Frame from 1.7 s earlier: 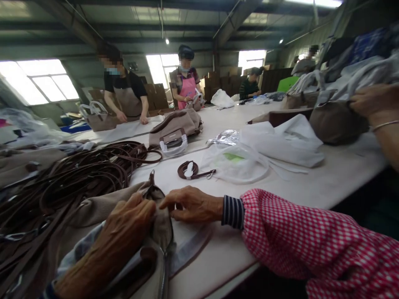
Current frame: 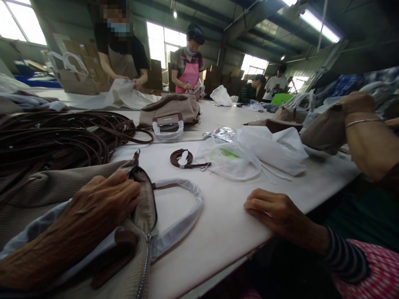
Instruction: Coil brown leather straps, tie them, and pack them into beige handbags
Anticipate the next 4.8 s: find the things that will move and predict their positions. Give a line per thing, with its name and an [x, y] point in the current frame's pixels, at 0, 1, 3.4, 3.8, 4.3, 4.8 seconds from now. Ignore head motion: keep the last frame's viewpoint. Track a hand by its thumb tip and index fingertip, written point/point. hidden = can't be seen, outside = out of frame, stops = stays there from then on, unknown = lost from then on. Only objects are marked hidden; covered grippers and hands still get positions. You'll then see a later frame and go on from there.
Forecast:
beige handbag with wrapped handles: [94, 237] [93, 251] hidden [65, 287] outside outside
coiled brown strap with white tie: [183, 159] [183, 159] [177, 159] [174, 159] [157, 173] [157, 171]
right hand: [248, 208]/[244, 213] [210, 165]/[211, 170] [187, 178]/[183, 173] [183, 171]/[182, 176] [137, 203]/[138, 207] [143, 210]/[146, 214]

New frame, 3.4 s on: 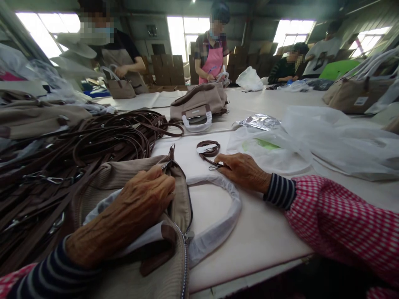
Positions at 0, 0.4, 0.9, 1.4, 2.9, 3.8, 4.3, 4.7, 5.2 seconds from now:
beige handbag with wrapped handles: hidden [137, 247] [136, 262] [138, 260] [141, 258] [137, 261] [131, 262] [131, 266] [154, 245]
coiled brown strap with white tie: [209, 149] [208, 149] [195, 163] [193, 161] [192, 161] [192, 161] [187, 162] [187, 163] [193, 155]
right hand: [221, 168]/[216, 163] [218, 161]/[216, 166] [180, 188]/[180, 193] [184, 195]/[187, 199] [184, 194]/[186, 198] [166, 194]/[158, 198] [163, 199]/[162, 207] [162, 200]/[167, 207] [174, 184]/[178, 189]

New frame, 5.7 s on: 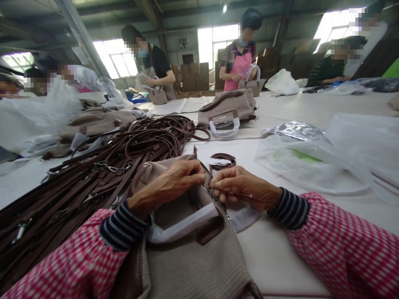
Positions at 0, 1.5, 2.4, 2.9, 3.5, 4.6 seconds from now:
beige handbag with wrapped handles: [190, 233] [189, 232] [191, 229] [184, 231] [176, 241] [174, 235]
coiled brown strap with white tie: [223, 161] [212, 160] [218, 159] [222, 161] [215, 163] [196, 175]
left hand: [207, 177]/[201, 184] [204, 174]/[204, 178] [202, 180]/[203, 185] [194, 193]/[209, 202] [181, 187]/[194, 189] [174, 178]/[180, 190]
right hand: [215, 186]/[214, 187] [209, 163]/[207, 171] [200, 180]/[207, 187] [229, 168]/[220, 164] [219, 170]/[214, 163] [200, 203]/[201, 202]

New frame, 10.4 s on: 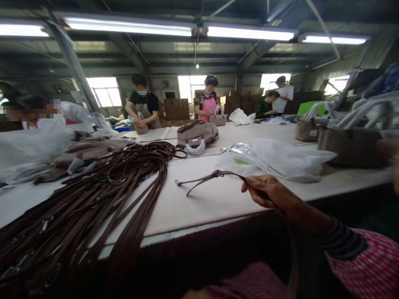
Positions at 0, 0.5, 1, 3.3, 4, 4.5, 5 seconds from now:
brown leather strap with buckle: [246, 183] [243, 255] [245, 235] [132, 290] [156, 256] [136, 272] [157, 273]

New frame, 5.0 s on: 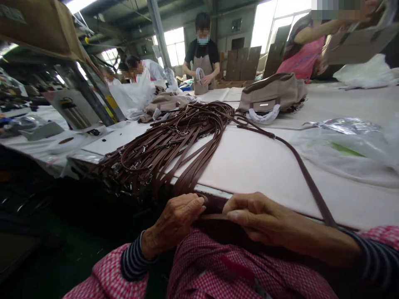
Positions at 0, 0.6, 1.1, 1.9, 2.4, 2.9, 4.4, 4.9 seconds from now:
brown leather strap with buckle: [212, 218] [186, 207] [163, 208] [181, 223] [147, 185] [191, 197] [321, 202] [292, 181]
left hand: [203, 209]/[206, 213] [179, 222]/[176, 235] [141, 209]/[157, 209] [169, 230]/[179, 235] [121, 166]/[146, 174] [195, 217]/[205, 205] [318, 184]/[320, 213] [300, 154]/[326, 177]
right hand: [227, 212]/[232, 226] [214, 219]/[196, 201] [188, 202]/[195, 207] [200, 201]/[204, 202] [170, 203]/[174, 207] [203, 237]/[213, 289] unknown

